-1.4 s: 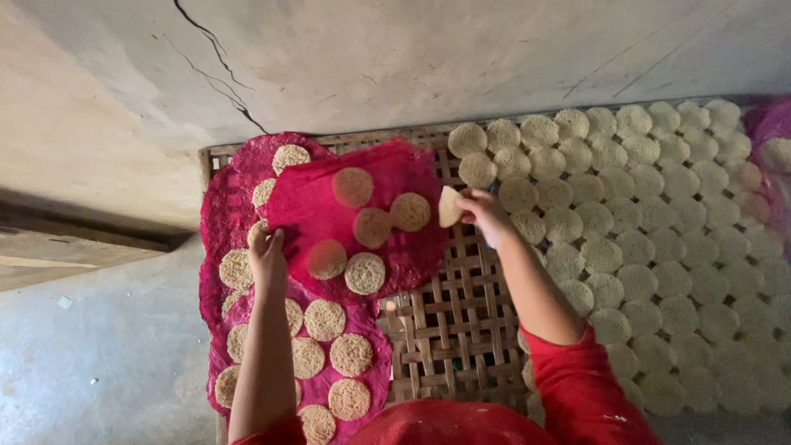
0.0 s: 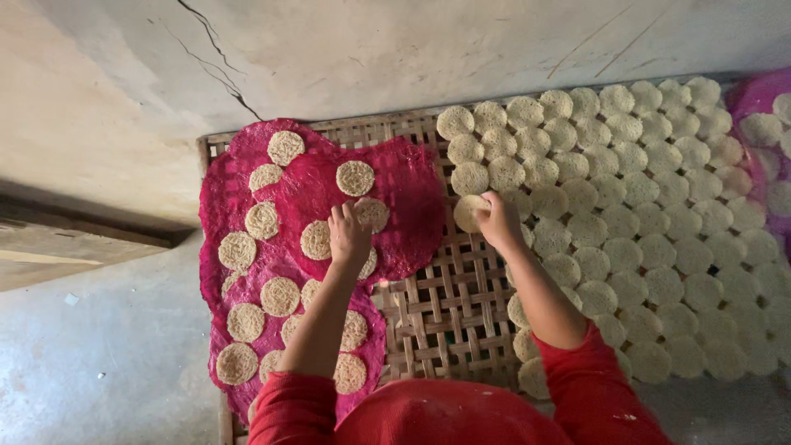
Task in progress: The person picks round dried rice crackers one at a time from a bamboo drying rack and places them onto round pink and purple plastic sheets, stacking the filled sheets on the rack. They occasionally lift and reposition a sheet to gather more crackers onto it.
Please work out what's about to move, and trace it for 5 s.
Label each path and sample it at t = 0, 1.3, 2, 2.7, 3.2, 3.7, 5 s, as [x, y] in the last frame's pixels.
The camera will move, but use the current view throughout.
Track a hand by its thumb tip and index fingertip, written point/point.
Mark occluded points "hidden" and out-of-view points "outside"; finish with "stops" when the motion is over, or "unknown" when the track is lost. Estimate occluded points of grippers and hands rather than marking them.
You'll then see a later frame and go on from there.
crimson round mesh sheet: [365, 213] [375, 233] [361, 239] [364, 246] [391, 276] [378, 359] [378, 359]
round rice cracker: [371, 215] [480, 242] stops
round rice cracker: [318, 240] [318, 240] [468, 204] [500, 234] [516, 240] stops
round rice cracker: hidden hidden [308, 246] [308, 246] [367, 195] [477, 272] [493, 280]
round rice cracker: [365, 261] [365, 261] [365, 261] [365, 261] [343, 280] [323, 299] [489, 307]
left hand: [369, 222]/[353, 204] [305, 251]/[283, 232] [294, 260]/[276, 246] [293, 261]/[285, 250] [342, 248]/[348, 245] [307, 276]/[293, 252] [357, 261]/[338, 232]
right hand: [477, 207]/[482, 194] [481, 231]/[498, 213] [481, 193]/[484, 183] [491, 239]/[502, 231] [359, 240]/[362, 225] [482, 272]/[487, 257] [497, 302]/[506, 291]

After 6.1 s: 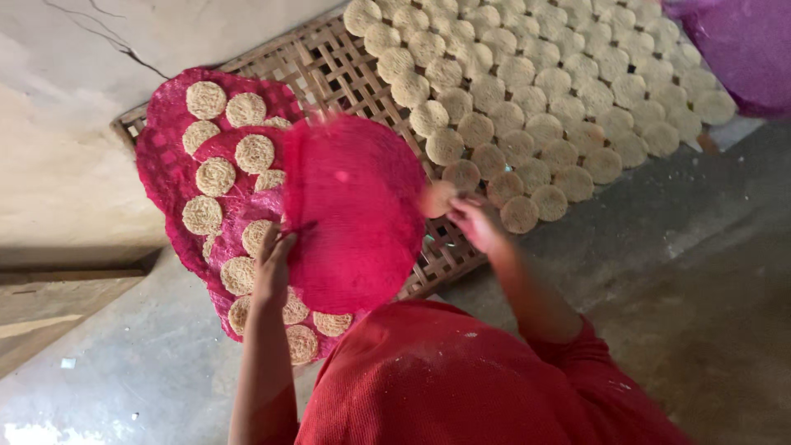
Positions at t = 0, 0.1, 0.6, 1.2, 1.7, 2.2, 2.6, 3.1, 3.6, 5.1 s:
crimson round mesh sheet: [353, 213] [333, 223] [312, 248] [547, 146] outside hidden hidden hidden hidden hidden
pink round mesh sheet: [266, 278] [266, 278] [266, 278] [266, 278] [266, 278] [266, 278] [266, 278] [266, 278] [266, 278] [310, 278]
round rice cracker: [438, 198] [457, 204] [477, 203] stops
round rice cracker: hidden hidden hidden [339, 244] [339, 244] [339, 244] [332, 235] [382, 236] [493, 229] [481, 207]
round rice cracker: [342, 268] [342, 268] [342, 268] [342, 268] [342, 268] [342, 268] [342, 268] [342, 268] [353, 272] [331, 35]
left hand: [292, 236]/[297, 234] [273, 243]/[275, 233] [264, 251]/[262, 232] [486, 211]/[481, 186] [426, 205]/[419, 194] [352, 250]/[332, 243] [325, 234]/[310, 235] [390, 244]/[380, 239] [372, 292]/[360, 275] [247, 238]/[243, 236]
right hand: [456, 201]/[454, 197] [473, 200]/[470, 196] [482, 198]/[490, 187] [527, 138]/[516, 124] outside unknown

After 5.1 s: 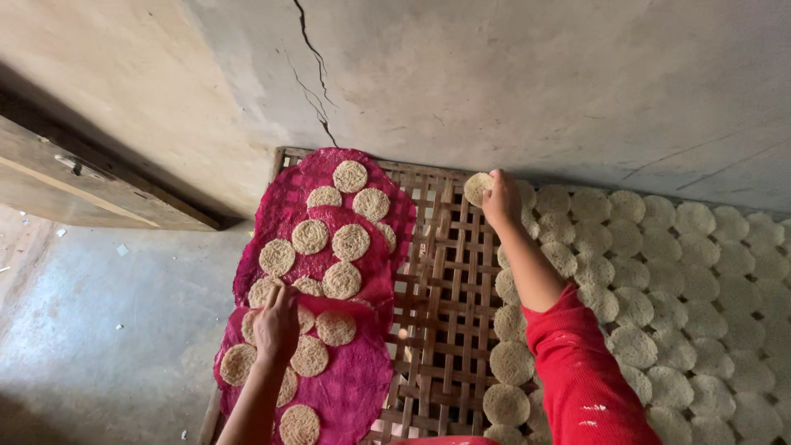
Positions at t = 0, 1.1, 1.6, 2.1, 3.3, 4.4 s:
pink round mesh sheet: [309, 371] [313, 299] stops
round rice cracker: [335, 326] [364, 265] [484, 219] [492, 222] stops
round rice cracker: [300, 318] [300, 318] [325, 251] [360, 257] [489, 251] [489, 251]
round rice cracker: [308, 356] [308, 356] [308, 356] [308, 356] [402, 312] [488, 281]
round rice cracker: [239, 365] [239, 365] [239, 365] [239, 365] [239, 365] [257, 280]
left hand: [295, 295]/[294, 290] [372, 272]/[364, 262] [323, 251]/[312, 234] [370, 266]/[368, 262] [388, 331]/[384, 324] [283, 262]/[271, 249]
right hand: [483, 185]/[491, 167] [389, 280]/[386, 277] [490, 214]/[492, 200] [442, 237]/[440, 231] [413, 316]/[405, 313] [369, 335]/[371, 321]

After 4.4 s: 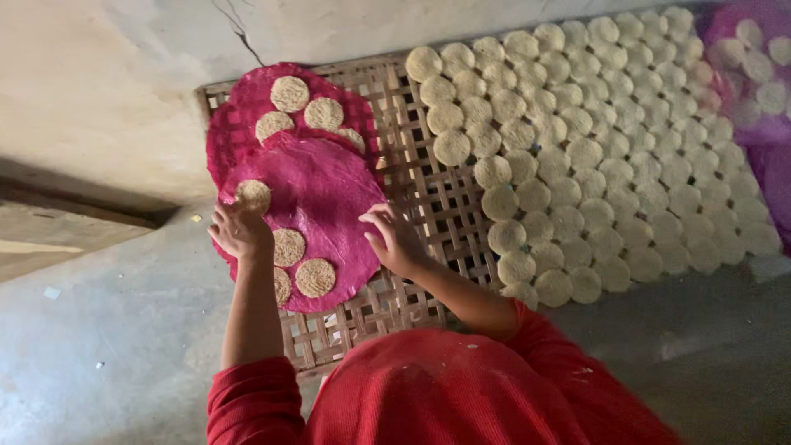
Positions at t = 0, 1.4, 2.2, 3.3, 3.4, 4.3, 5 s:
pink round mesh sheet: [303, 222] [304, 217] [324, 168] [336, 186] [330, 195] [338, 202] [338, 202]
round rice cracker: [235, 232] [456, 174] stops
round rice cracker: [252, 197] [252, 197] [469, 174] [467, 210] stops
round rice cracker: [287, 247] [287, 247] [287, 247] [341, 217] [356, 221] [475, 243] [475, 243]
round rice cracker: [315, 277] [315, 277] [315, 277] hidden hidden [357, 237] [470, 269]
round rice cracker: [278, 286] [278, 286] [278, 286] [278, 286] [278, 286] [278, 286] [338, 275]
left hand: [250, 210]/[230, 203] [230, 243]/[218, 241] [286, 233]/[286, 200] [309, 248]/[315, 222] [296, 255]/[301, 228] [352, 249]/[340, 230] [338, 278]/[326, 255]
right hand: [367, 233]/[365, 219] [445, 172]/[456, 150] [487, 176]/[483, 167] [346, 222]/[345, 215] [366, 215]/[361, 213] [432, 246]/[441, 236] [480, 269]/[483, 265]

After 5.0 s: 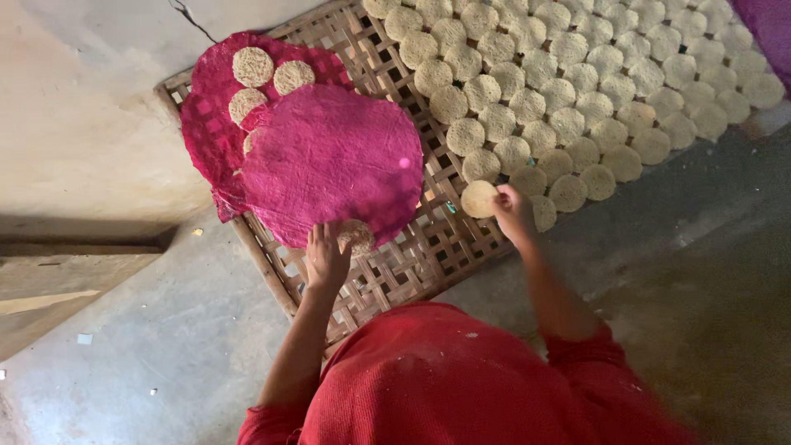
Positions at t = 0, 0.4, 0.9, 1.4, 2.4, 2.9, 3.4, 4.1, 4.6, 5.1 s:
pink round mesh sheet: [331, 167] [331, 167] [331, 167] [338, 183] outside hidden hidden hidden hidden hidden
dark red round mesh sheet: [235, 185] [235, 185] [235, 185] [235, 185] [235, 185] [235, 185] [274, 144] [330, 228] [326, 189] [287, 146]
round rice cracker: [353, 236] [359, 240] [448, 251] [516, 228] [502, 224] [502, 224] [502, 224] hidden hidden hidden
left hand: [353, 242]/[335, 222] [353, 244]/[349, 231] [391, 265]/[372, 231] [377, 257]/[370, 247] [418, 263]/[412, 246] [332, 225]/[313, 215] [320, 161]/[312, 142] [366, 234]/[357, 225] [241, 196]/[234, 193] [230, 191]/[212, 183]
right hand: [489, 197]/[492, 192] [474, 209]/[484, 190] [446, 248]/[452, 246] [505, 222]/[514, 201] outside [751, 45]/[762, 46] [522, 175]/[521, 159] [342, 171]/[333, 160] [351, 102]/[347, 95] [326, 107]/[320, 80]

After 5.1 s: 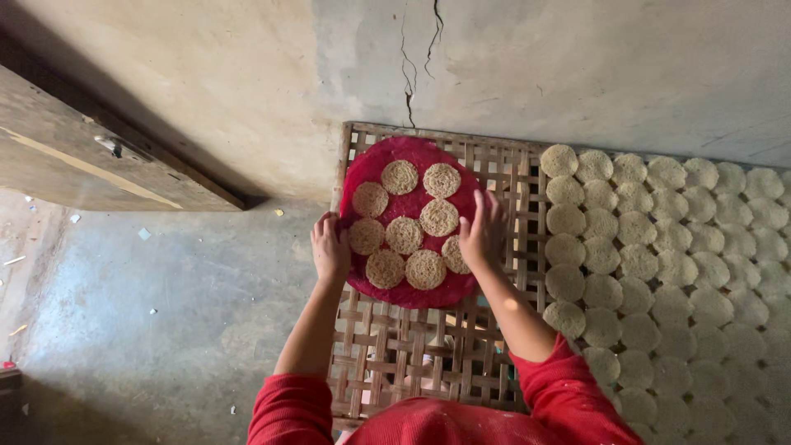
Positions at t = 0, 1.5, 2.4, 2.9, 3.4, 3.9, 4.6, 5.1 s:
round rice cracker: [441, 180] [523, 160] stops
round rice cracker: [399, 177] [388, 186] [524, 190] [532, 189] stops
round rice cracker: [439, 218] [439, 218] [432, 223] [485, 237] [524, 217] [533, 220] stops
round rice cracker: [456, 253] [456, 253] [456, 253] [455, 257] [453, 261] [496, 279] [530, 251] [530, 251]
round rice cracker: [403, 235] [403, 235] [403, 235] [403, 235] [403, 235] [403, 235] [425, 249] [520, 286]
left hand: [341, 227]/[333, 214] [381, 184]/[364, 178] [424, 225]/[422, 213] [475, 247]/[468, 237] [445, 256]/[437, 246] [468, 266]/[465, 265] [425, 251]/[421, 254] [418, 286]/[415, 261]
right hand: [457, 214]/[468, 194] [528, 158]/[547, 136] [537, 184]/[543, 176] [483, 233]/[475, 240] [516, 220]/[532, 196] [504, 270]/[497, 271] [481, 271]/[486, 257] [521, 283]/[530, 272]

